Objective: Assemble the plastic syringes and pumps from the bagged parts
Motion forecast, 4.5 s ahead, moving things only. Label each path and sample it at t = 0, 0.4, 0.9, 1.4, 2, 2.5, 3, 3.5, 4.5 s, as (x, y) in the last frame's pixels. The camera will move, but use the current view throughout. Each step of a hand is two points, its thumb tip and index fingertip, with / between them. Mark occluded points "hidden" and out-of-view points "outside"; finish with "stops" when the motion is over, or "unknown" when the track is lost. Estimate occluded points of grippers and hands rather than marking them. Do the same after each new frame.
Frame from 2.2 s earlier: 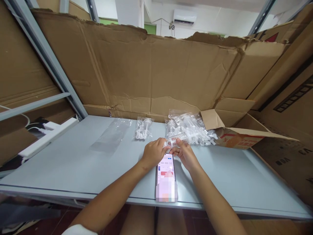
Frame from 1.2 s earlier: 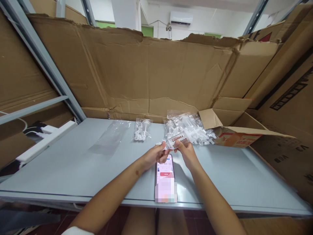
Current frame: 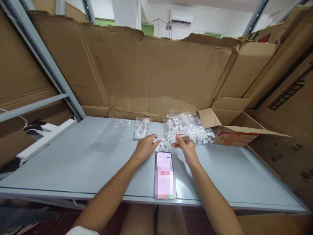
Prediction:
short clear syringe barrel: (178, 138) (179, 137) (181, 135) (172, 152) (170, 149) (176, 146) (170, 130) (157, 123) (159, 125)
short white plunger with cap: (188, 136) (189, 136) (178, 137) (165, 138) (163, 137) (135, 121) (139, 124) (144, 124) (134, 122)
clear plastic parts bag: (142, 127) (142, 127) (142, 127) (142, 127) (142, 127) (142, 127) (142, 127) (142, 127) (135, 126)
left hand: (160, 141)/(158, 140) (153, 142)/(154, 140) (154, 133)/(154, 135) (159, 139)/(170, 134) (156, 136)/(165, 133) (130, 120)/(139, 119) (138, 121)/(145, 123) (145, 127)/(146, 128) (138, 122)/(137, 121)
right hand: (177, 136)/(176, 138) (178, 136)/(177, 137) (176, 138)/(176, 136) (175, 145)/(165, 150) (172, 143)/(163, 152) (180, 138)/(168, 142) (174, 138)/(175, 128) (157, 127)/(159, 120) (143, 133)/(149, 134)

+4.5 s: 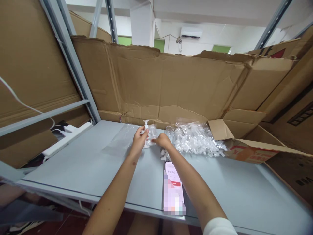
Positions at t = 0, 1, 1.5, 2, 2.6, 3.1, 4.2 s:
short white plunger with cap: (146, 129) (150, 138) (150, 137) (152, 140) (150, 140) (149, 140) (149, 129)
clear plastic parts bag: (152, 134) (191, 139) (193, 140) (191, 141) (191, 141) (193, 141) (194, 141)
bunch of white nozzles: (149, 142) (193, 151) (193, 153) stops
left hand: (149, 130)/(148, 128) (152, 141)/(149, 133) (149, 140)/(150, 133) (151, 142)/(152, 138) (148, 142)/(150, 136) (139, 134)/(141, 126) (144, 142)/(149, 141)
right hand: (152, 140)/(157, 141) (199, 147)/(202, 148) (200, 150)/(203, 150) stops

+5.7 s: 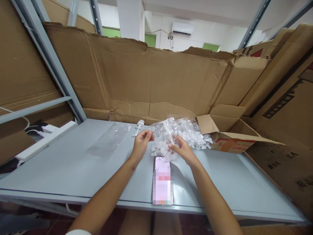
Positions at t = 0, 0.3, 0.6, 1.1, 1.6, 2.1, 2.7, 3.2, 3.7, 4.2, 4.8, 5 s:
clear plastic parts bag: (164, 138) (165, 140) (166, 141) (166, 145) (161, 144) (162, 146) (163, 157) (165, 159) (167, 163) (172, 153) (176, 148) (176, 147)
long syringe with white plunger: (168, 134) (168, 136) (168, 138) (167, 142) (165, 143) (164, 145) (163, 152) (164, 153) (165, 158) (151, 140) (128, 142) (127, 148)
bunch of white nozzles: (170, 154) (171, 156) (172, 159) (173, 162) (173, 165) (173, 167) (176, 174) (178, 174) (179, 177) (183, 168) (184, 162) (184, 163)
left hand: (152, 132)/(153, 134) (153, 135)/(152, 139) (151, 136)/(154, 131) (154, 140)/(155, 141) (141, 130)/(142, 132) (146, 135)/(149, 129) (147, 136)/(146, 141) (147, 142)/(148, 144) (152, 157)/(155, 155) (131, 125)/(133, 123) (98, 137)/(98, 136) (99, 146)/(98, 144)
right hand: (170, 145)/(170, 140) (170, 147)/(170, 142) (172, 147)/(172, 143) (173, 149)/(171, 147) (171, 152)/(169, 149) (171, 154)/(169, 151) (172, 163)/(169, 161) (174, 163)/(170, 157) (176, 168)/(170, 161) (181, 157)/(176, 150) (186, 149)/(181, 145) (185, 149)/(181, 145)

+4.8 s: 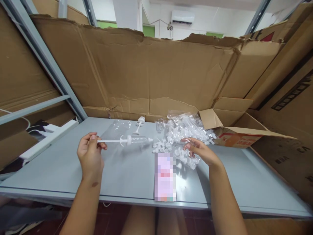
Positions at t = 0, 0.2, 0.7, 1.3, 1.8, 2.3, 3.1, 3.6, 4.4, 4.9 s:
clear plastic parts bag: (178, 145) (178, 143) (177, 138) (175, 135) (174, 134) (171, 127) (160, 108) (182, 130) (191, 127) (184, 124)
long syringe with white plunger: (127, 140) (127, 146) (127, 151) (134, 153) (132, 155) stops
bunch of white nozzles: (186, 159) (186, 159) (189, 157) (189, 156) (187, 158) (182, 154) (185, 135) (193, 138) (206, 132) (183, 132)
left hand: (96, 136)/(97, 135) (98, 144)/(97, 143) (99, 153)/(97, 151) (117, 160)/(117, 154) (159, 136)/(156, 127) (164, 123)/(163, 125) (158, 110)/(159, 107) (150, 127)/(151, 128) (160, 138)/(161, 136) (159, 138)/(162, 138)
right hand: (188, 145)/(183, 141) (187, 146)/(182, 142) (191, 142)/(187, 139) (192, 141)/(187, 138) (190, 143)/(185, 139) (189, 144)/(184, 136) (188, 140)/(185, 140) (192, 140)/(190, 133) (209, 133)/(202, 127) (203, 125)/(198, 115)

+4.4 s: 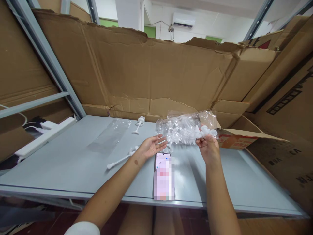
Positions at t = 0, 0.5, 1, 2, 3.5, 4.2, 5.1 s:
clear plastic parts bag: (191, 128) (185, 124) (188, 120) (199, 119) (200, 125) (185, 127) (178, 127)
bunch of white nozzles: (205, 133) (183, 132) (161, 141) (162, 139) (166, 143) (164, 145) (164, 145)
left hand: (160, 138)/(161, 136) (159, 137)/(162, 137) (157, 136)/(162, 136) (164, 135)/(162, 135) (166, 139)/(168, 138) (158, 131)/(152, 124) (142, 121)/(140, 116)
right hand: (208, 134)/(201, 128) (203, 125)/(198, 116) (206, 122)/(200, 114) (223, 123)/(218, 117) (223, 130)/(216, 127) (211, 130)/(207, 128) (206, 132)/(205, 131)

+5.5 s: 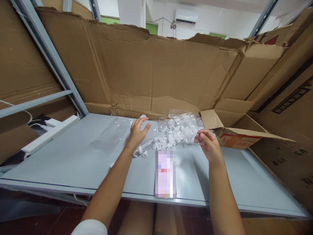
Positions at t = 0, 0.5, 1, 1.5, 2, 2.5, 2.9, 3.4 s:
clear plastic parts bag: (181, 129) (180, 133) (178, 132) (178, 128) (174, 139) (134, 135) (112, 133) (112, 133)
long syringe with white plunger: (138, 151) (138, 151) (138, 151) (138, 151) (138, 151) (138, 151) (139, 152) (153, 145)
left hand: (150, 124)/(149, 119) (150, 125)/(150, 126) (147, 120)/(146, 119) (147, 122)/(145, 121) (155, 133)/(155, 136) unknown
right hand: (201, 134)/(200, 133) (206, 132)/(201, 131) (205, 130)/(201, 130) (211, 130)/(206, 129) (198, 134)/(193, 132) (199, 132)/(194, 131) (198, 132)/(194, 131) (190, 134)/(184, 134)

